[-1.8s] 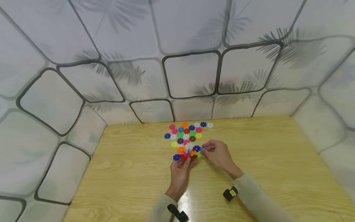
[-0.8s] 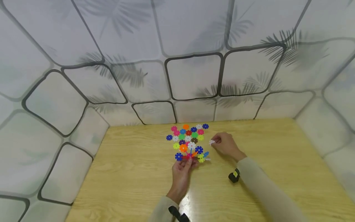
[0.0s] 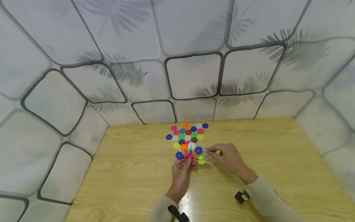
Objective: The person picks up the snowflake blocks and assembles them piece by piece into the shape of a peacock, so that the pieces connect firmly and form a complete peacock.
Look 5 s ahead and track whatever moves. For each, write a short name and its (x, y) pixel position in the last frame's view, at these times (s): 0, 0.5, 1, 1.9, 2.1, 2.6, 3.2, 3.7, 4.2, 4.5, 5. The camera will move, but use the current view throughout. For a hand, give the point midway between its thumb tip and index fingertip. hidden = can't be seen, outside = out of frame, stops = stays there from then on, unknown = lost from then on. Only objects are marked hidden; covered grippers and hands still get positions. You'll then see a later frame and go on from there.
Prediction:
white snowflake block: (205, 150) (206, 152) (205, 153) (206, 154) (206, 154) (207, 158) (207, 156) (207, 154) (207, 155) (207, 157) (207, 159)
yellow snowflake block: (200, 137) (200, 137) (200, 137) (206, 145) (208, 147) (207, 151) (207, 151) (207, 150) (207, 150) (207, 152) (208, 154)
green snowflake block: (195, 134) (195, 134) (195, 134) (195, 134) (195, 134) (195, 134) (195, 134) (198, 138) (202, 145) (204, 142) (205, 149)
right hand: (207, 153) (207, 155) (207, 139) (208, 149) (210, 147) (208, 152) (209, 151) (197, 137) (203, 145) (206, 143) (207, 149)

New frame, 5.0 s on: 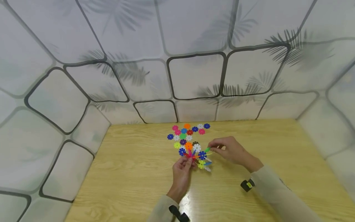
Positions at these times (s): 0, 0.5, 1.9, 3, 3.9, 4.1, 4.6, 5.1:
multicolored snowflake block peacock assembly: (193, 155) (194, 155) (193, 155) (195, 156) (198, 159) (198, 160) (198, 159) (196, 157)
light blue snowflake block: (208, 163) (209, 164) (208, 160) (210, 163) (213, 170) (213, 171) (213, 170) (211, 165)
yellow snowflake block: (209, 154) (210, 154) (208, 150) (211, 154) (214, 160) (215, 161) (215, 161) (212, 156)
green snowflake block: (207, 150) (207, 151) (204, 148) (208, 150) (212, 156) (213, 157) (213, 157) (209, 152)
dark blue snowflake block: (207, 126) (207, 126) (206, 127) (208, 144) (206, 150) stops
left hand: (192, 159) (192, 160) (192, 160) (194, 160) (197, 163) (197, 164) (197, 164) (195, 161)
right hand: (209, 149) (209, 150) (208, 129) (210, 144) (208, 149) (209, 150) (208, 151) (209, 140)

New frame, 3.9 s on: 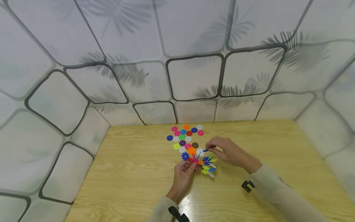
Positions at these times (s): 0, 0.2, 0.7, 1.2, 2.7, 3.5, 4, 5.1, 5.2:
pink snowflake block: (201, 133) (201, 133) (201, 133) (201, 133) (206, 148) (206, 149) (207, 150) hidden hidden
right hand: (207, 150) (208, 151) (208, 151) (208, 141) (208, 149) (208, 149) (208, 151) (181, 150) (180, 152)

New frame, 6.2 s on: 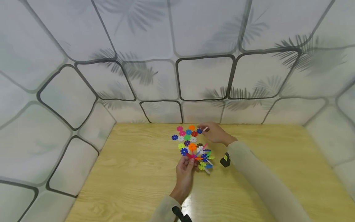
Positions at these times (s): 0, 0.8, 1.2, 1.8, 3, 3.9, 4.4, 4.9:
multicolored snowflake block peacock assembly: (196, 157) (198, 157) (200, 158) (200, 160) stops
light blue snowflake block: (209, 166) (208, 170) (208, 173) (208, 175) (207, 177) (207, 175) (210, 174) (207, 177)
dark blue snowflake block: (207, 150) (209, 154) (211, 158) (213, 160) (213, 162) (213, 159) hidden hidden
pink snowflake block: (205, 147) (208, 149) (211, 152) (212, 155) (214, 157) (212, 154) (214, 153) (216, 158)
white snowflake block: (205, 129) (208, 140) (209, 148) (209, 151) (209, 153) (208, 150) (209, 149) (213, 153)
brown snowflake block: (200, 145) (200, 145) (200, 145) (200, 145) (200, 145) (200, 145) (203, 145) (207, 145)
right hand: (199, 129) (210, 140) (210, 147) (210, 149) (210, 152) (208, 147) (203, 146) (209, 144)

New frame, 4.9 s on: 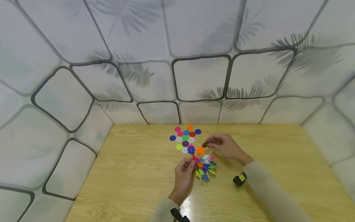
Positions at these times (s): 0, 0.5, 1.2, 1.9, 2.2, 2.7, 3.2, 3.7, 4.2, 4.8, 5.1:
pink snowflake block: (214, 158) (213, 158) (214, 162) (214, 161) (212, 157) (214, 162) (215, 165) stops
white snowflake block: (210, 153) (209, 153) (211, 156) (211, 155) (211, 156) (212, 158) (213, 160) stops
brown snowflake block: (205, 145) (207, 147) (206, 150) (205, 151) (206, 151) (210, 154) (211, 156) hidden hidden (211, 157) (211, 157)
dark blue snowflake block: (198, 131) (198, 131) (198, 131) (198, 131) (198, 131) (198, 131) (202, 142) (206, 150) (211, 155) (210, 151) (210, 152)
right hand: (206, 144) (208, 146) (208, 150) (207, 151) (208, 149) (201, 134) (202, 143) (208, 152) (212, 156) (212, 150) (211, 152)

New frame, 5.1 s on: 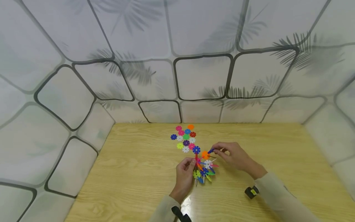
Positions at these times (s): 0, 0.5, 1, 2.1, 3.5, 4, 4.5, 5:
multicolored snowflake block peacock assembly: (202, 164) (201, 165) (198, 162) (198, 162) (199, 165) (200, 166) (191, 171) (192, 172)
brown snowflake block: (212, 157) (210, 154) (207, 152) hidden hidden hidden (202, 164) (203, 167)
dark blue snowflake block: (211, 151) (210, 152) (204, 148) (204, 148) (207, 152) (208, 152) (201, 159) (202, 162)
red snowflake block: (193, 134) (193, 134) (193, 134) (197, 141) (203, 150) (204, 150) (197, 157) (199, 157)
white snowflake block: (192, 140) (192, 140) (192, 140) hidden hidden hidden (197, 148) (201, 148)
left hand: (196, 160) (196, 160) (192, 159) (191, 158) (194, 160) (193, 160) (185, 165) (186, 166)
right hand: (212, 151) (210, 153) (205, 140) (199, 143) (205, 148) (204, 149) (197, 149) (199, 149)

